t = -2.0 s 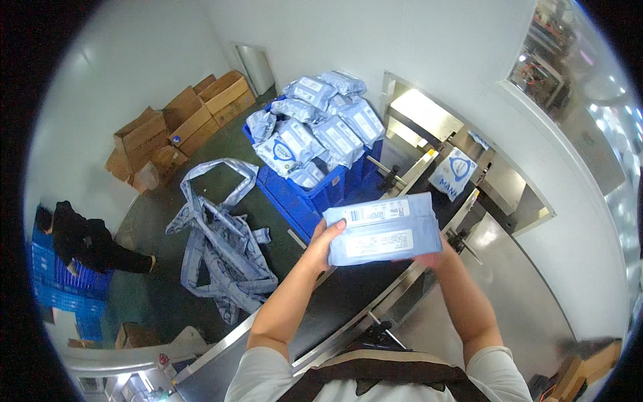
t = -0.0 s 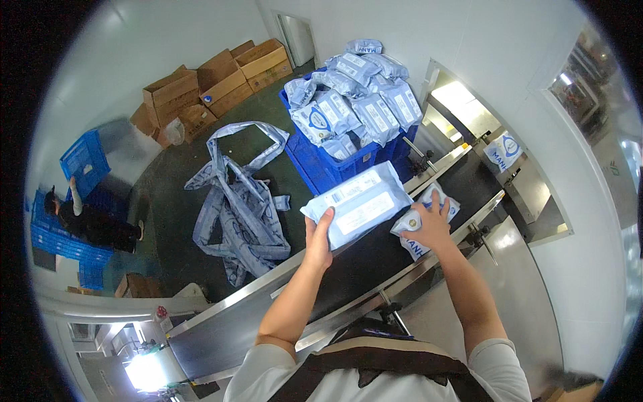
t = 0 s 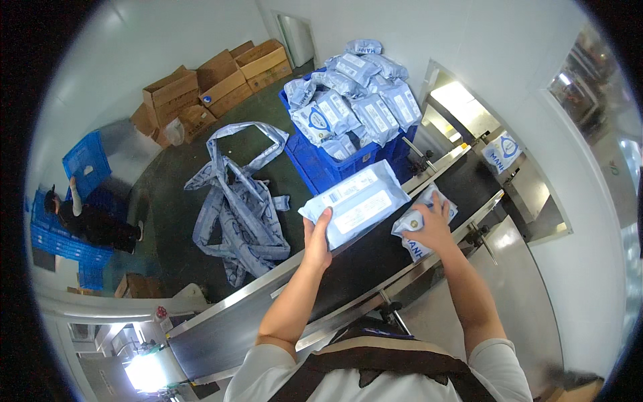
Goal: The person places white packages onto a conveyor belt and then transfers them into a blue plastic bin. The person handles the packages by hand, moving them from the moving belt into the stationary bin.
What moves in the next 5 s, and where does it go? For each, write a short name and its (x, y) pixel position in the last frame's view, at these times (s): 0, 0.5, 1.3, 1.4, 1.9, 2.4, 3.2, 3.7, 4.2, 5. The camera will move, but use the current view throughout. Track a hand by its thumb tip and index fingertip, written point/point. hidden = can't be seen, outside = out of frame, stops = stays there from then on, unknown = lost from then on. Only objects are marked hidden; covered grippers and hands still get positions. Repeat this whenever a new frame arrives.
pale blue wipes pack: (356, 204) (380, 250) (453, 319) (445, 327) (445, 327) hidden hidden hidden hidden hidden
pale blue wipes pack: (425, 220) (461, 257) (483, 326) (484, 328) (485, 328) (488, 327) (495, 338) (499, 340) (499, 342) (507, 360)
pale blue wipes pack: (501, 152) (501, 152) (501, 152) (501, 152) (400, 258) (469, 293) (477, 331) (477, 331) hidden hidden
pale blue wipes pack: hidden hidden (512, 167) (512, 167) (512, 167) (512, 167) (432, 270) (475, 314) (465, 316) (465, 316)
pale blue wipes pack: hidden hidden hidden hidden (527, 163) (527, 163) (527, 163) (527, 163) (421, 237) (490, 315)
left hand: (328, 210)/(318, 203) (373, 241)/(357, 225) (446, 323)/(442, 311) (430, 294)/(429, 270) (369, 253)/(388, 246) (450, 305)/(454, 275) (403, 249)/(425, 249) (461, 325)/(470, 292) (395, 232)/(408, 222) (477, 290)/(477, 297)
right hand: (410, 233)/(418, 206) (487, 262)/(468, 227) (463, 321)/(483, 303) (459, 323)/(480, 305) (455, 328)/(475, 307) (477, 324)/(495, 318) (489, 333)/(497, 321) (489, 333)/(496, 322) (490, 335)/(497, 322) (520, 333)/(521, 312)

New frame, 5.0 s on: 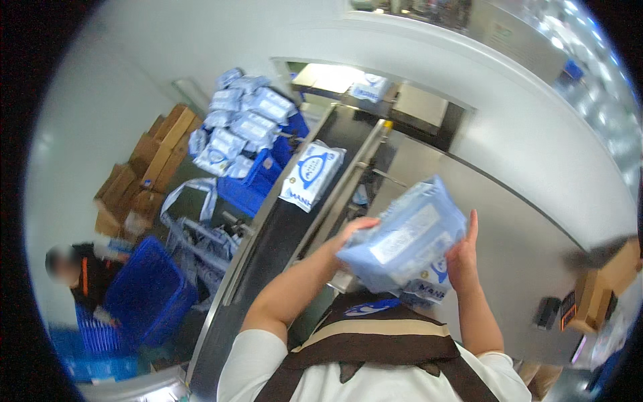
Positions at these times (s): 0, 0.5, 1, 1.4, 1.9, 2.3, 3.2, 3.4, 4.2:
pale blue wipes pack: (400, 251) (400, 251) (400, 251) (400, 251) (400, 251) (400, 251) (298, 217) (203, 228) hidden
pale blue wipes pack: (404, 235) (452, 252) (450, 248) (466, 258) (457, 258) (440, 258) (372, 177) (245, 195) hidden
pale blue wipes pack: (312, 175) (279, 222) (292, 228) (323, 225) (400, 196) (449, 184) (383, 177) (359, 176) (431, 171)
left hand: (378, 219)/(394, 226) (276, 231)/(280, 215) (270, 232)/(297, 217) (314, 243)/(313, 214) (395, 225)/(380, 175) (447, 204)/(444, 176) (282, 242)/(282, 217) (193, 245)/(214, 233) (334, 278)/(332, 268)
right hand: (460, 238)/(460, 217) (471, 232)/(458, 229) (466, 225)/(453, 225) (492, 234)/(472, 234) (480, 234)/(461, 236) (464, 231)/(458, 230) (371, 172)/(352, 185) (245, 174)/(230, 193) (440, 185)/(435, 154)

